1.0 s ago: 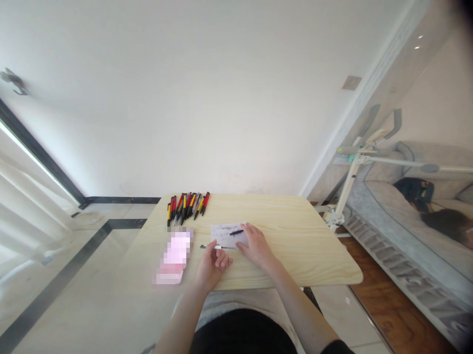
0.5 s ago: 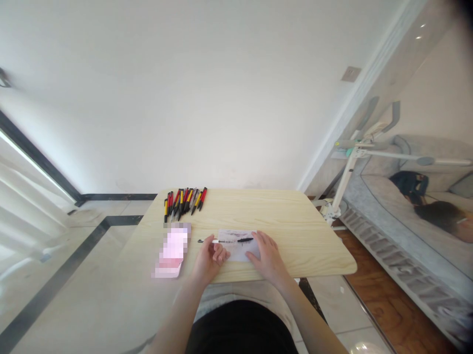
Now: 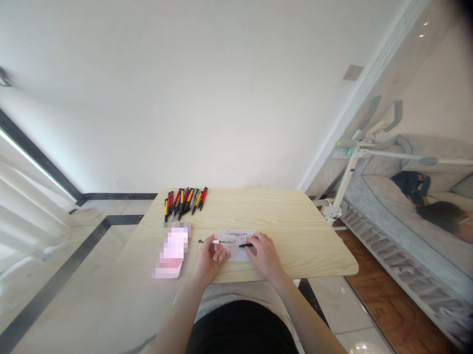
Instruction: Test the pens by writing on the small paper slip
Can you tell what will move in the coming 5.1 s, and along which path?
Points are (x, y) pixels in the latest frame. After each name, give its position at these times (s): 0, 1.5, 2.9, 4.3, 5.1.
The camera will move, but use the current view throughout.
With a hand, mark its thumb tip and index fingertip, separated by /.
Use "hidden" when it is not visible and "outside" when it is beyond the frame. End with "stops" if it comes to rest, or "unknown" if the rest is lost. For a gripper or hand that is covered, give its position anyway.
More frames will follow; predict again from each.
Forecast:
left hand: (216, 235)/(214, 252) (215, 235)/(214, 252) (216, 236)/(224, 241) stops
right hand: (248, 247)/(246, 244) (249, 240)/(249, 236) (268, 242)/(262, 237) (261, 239)/(257, 233) (262, 238)/(260, 235)

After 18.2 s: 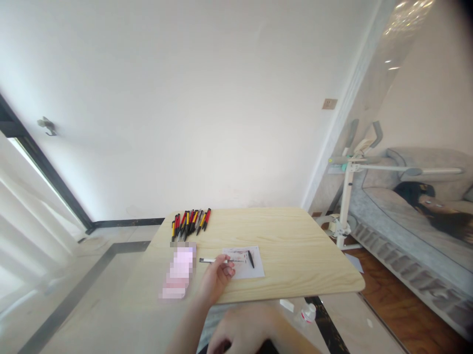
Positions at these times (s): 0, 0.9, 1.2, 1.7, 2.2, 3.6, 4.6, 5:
white pen barrel with refill: (214, 261) (213, 261) (213, 262) (213, 262) (213, 262) (184, 269) (173, 269) (163, 266)
smartphone with pink screen: (179, 271) (179, 271) (179, 271) (179, 271) (179, 271) (175, 274) (164, 275) (158, 274)
left hand: (225, 257)/(229, 259) (227, 259)/(229, 261) (228, 259)/(233, 259) (228, 260)/(232, 261) (226, 258)/(229, 260) (201, 258)/(202, 256) (188, 261)/(190, 261) (180, 258)/(182, 258)

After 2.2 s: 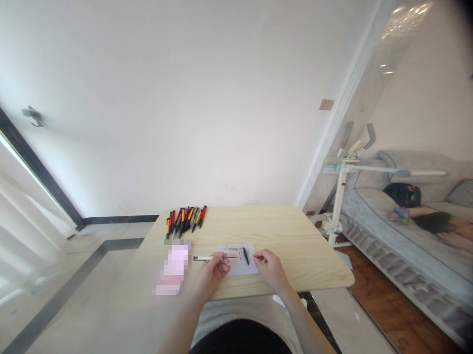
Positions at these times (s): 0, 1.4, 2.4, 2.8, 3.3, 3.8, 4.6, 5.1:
white pen barrel with refill: (208, 259) (178, 266) (167, 266) (157, 263) (180, 260) (193, 261) (196, 258) (199, 258)
smartphone with pink screen: (174, 268) (169, 271) (157, 272) (151, 271) stops
left hand: (221, 255)/(225, 256) (196, 255)/(197, 253) (183, 257)/(185, 258) (174, 254)/(176, 255) (193, 253)/(196, 251) (203, 255)/(204, 253) (206, 254)/(208, 254) (210, 254)/(211, 253)

